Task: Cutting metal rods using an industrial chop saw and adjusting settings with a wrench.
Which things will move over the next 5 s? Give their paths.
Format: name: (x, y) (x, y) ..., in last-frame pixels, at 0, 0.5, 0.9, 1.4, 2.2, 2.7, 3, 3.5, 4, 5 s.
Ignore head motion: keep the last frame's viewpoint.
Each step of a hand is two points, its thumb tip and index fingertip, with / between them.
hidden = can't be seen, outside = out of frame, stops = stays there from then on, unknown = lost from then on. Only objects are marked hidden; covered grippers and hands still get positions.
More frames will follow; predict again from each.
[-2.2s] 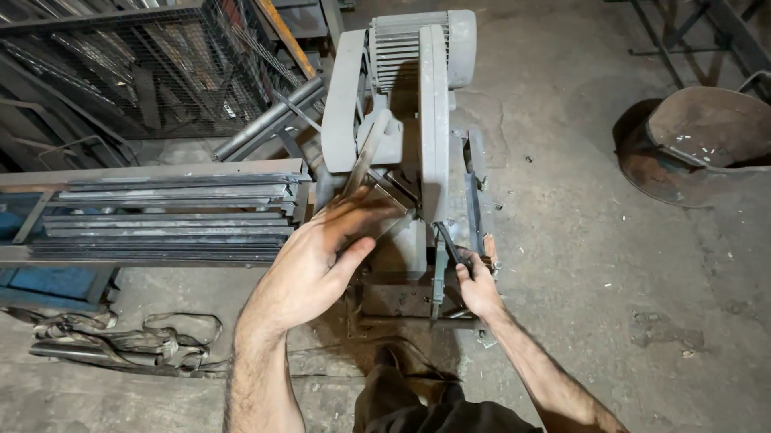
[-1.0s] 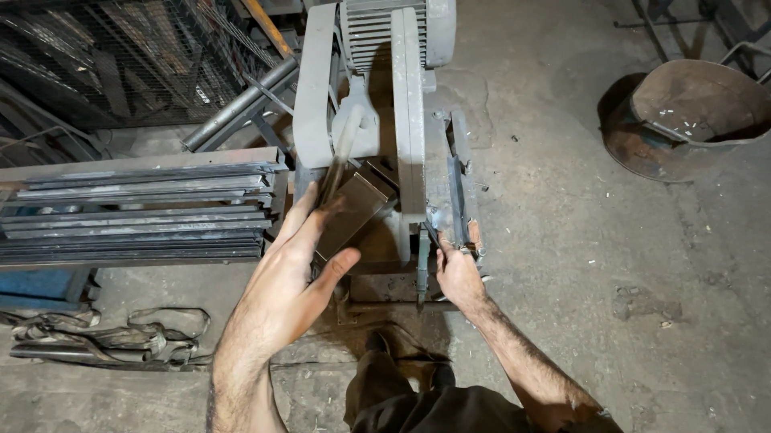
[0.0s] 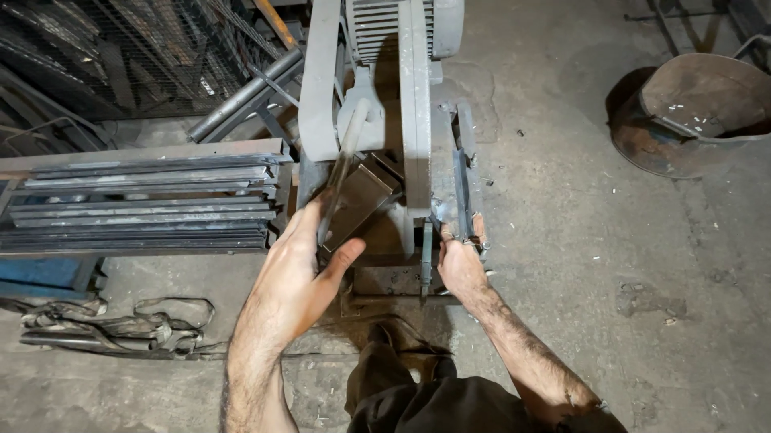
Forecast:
grey chop saw head with lever handle: (383, 96) (381, 101) (383, 101) (381, 105) (376, 108) stops
left hand: (360, 242)/(330, 189) (356, 240)/(322, 186) (352, 236)/(321, 189) (352, 236)/(321, 189) (343, 224)/(311, 194) (342, 221)/(307, 199) (345, 220)/(313, 203) (348, 223)/(311, 203) (342, 223)/(322, 195) (339, 223)/(326, 203)

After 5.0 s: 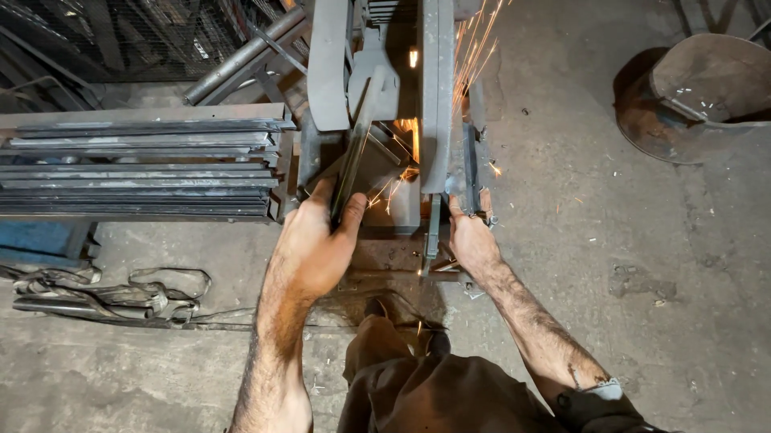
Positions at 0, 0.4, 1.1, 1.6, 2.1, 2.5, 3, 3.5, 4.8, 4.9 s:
left hand: (360, 195)/(345, 174) (359, 195)/(343, 180) (353, 197)/(337, 180) (351, 200)/(336, 173) (352, 204)/(336, 188) (358, 210)/(332, 193) (356, 212)/(334, 203) (364, 212)/(342, 215) (363, 213)/(346, 206) (363, 214)/(346, 207)

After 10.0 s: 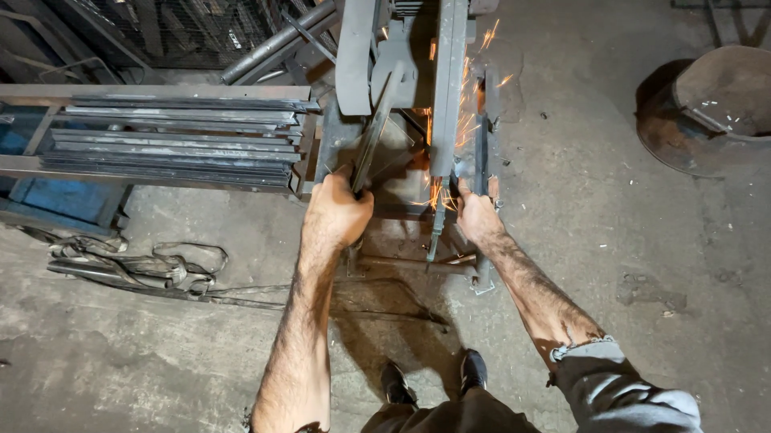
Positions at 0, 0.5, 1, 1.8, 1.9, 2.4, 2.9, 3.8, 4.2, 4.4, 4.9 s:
left hand: (369, 191)/(360, 183) (368, 191)/(360, 183) (368, 190)/(360, 179) (367, 194)/(351, 187) (367, 194)/(351, 185) (366, 196)/(351, 186) (366, 194)/(352, 184) (367, 195)/(349, 190) stops

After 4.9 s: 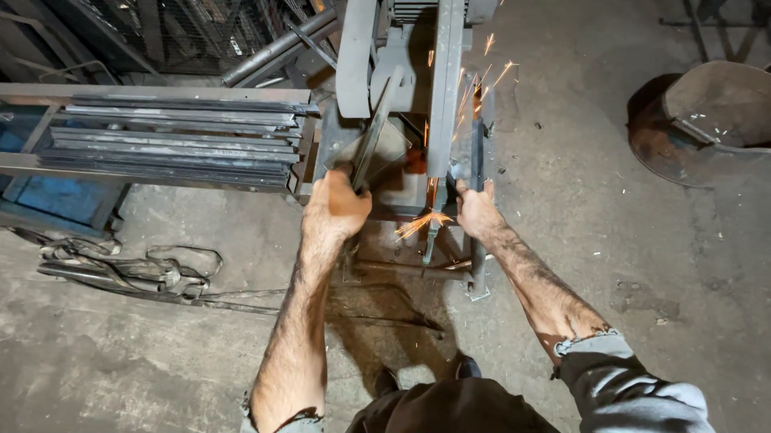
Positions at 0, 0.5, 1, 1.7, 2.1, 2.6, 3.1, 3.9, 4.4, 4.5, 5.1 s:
grey chop saw head with lever handle: (416, 66) (413, 66) (415, 65) (415, 65) (415, 66) (418, 75) (428, 34) outside outside stops
short dark metal rod piece: (453, 186) (453, 183) (454, 183) (453, 182) (452, 182) (457, 185) (461, 186) (451, 185) (468, 172) (463, 166) (473, 182)
steel vise screw with T-bar handle: hidden hidden hidden hidden hidden hidden hidden hidden (314, 133) (322, 149) (347, 204)
left hand: (368, 191)/(350, 188) (367, 192)/(346, 190) (368, 192)/(347, 189) (368, 193)/(349, 194) (368, 192)/(347, 191) (370, 206)/(352, 199) (370, 32)/(347, 41) outside outside (334, 108)/(336, 99) (344, 193)/(340, 193)
right hand: (462, 200)/(457, 188) (462, 197)/(458, 186) (461, 198)/(457, 184) (463, 199)/(459, 187) (462, 201)/(457, 182) (463, 195)/(458, 186) (471, 206)/(472, 193) (464, 214)/(469, 191) (467, 200)/(473, 186) (462, 194)/(469, 185) (374, 244)/(382, 250)

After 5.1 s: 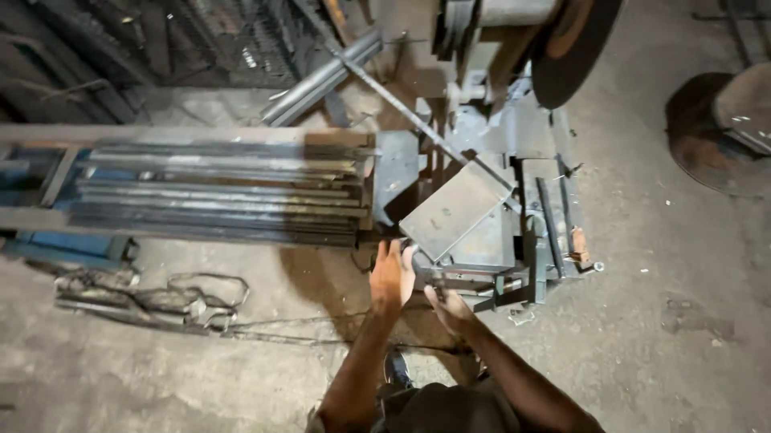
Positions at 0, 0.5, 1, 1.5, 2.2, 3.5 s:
steel vise screw with T-bar handle: (418, 265) (421, 262) (413, 273) (393, 266) (384, 258) (389, 257)
left hand: (407, 247)/(398, 244) (410, 245)/(406, 245) (395, 233)/(403, 245) (399, 238)/(392, 243) (395, 237)/(398, 241) (394, 254)/(391, 250)
right hand: (430, 290)/(435, 292) (426, 274)/(423, 287) (441, 294)/(447, 306) (424, 273)/(430, 280) (463, 316)/(467, 333) (442, 324)/(453, 318)

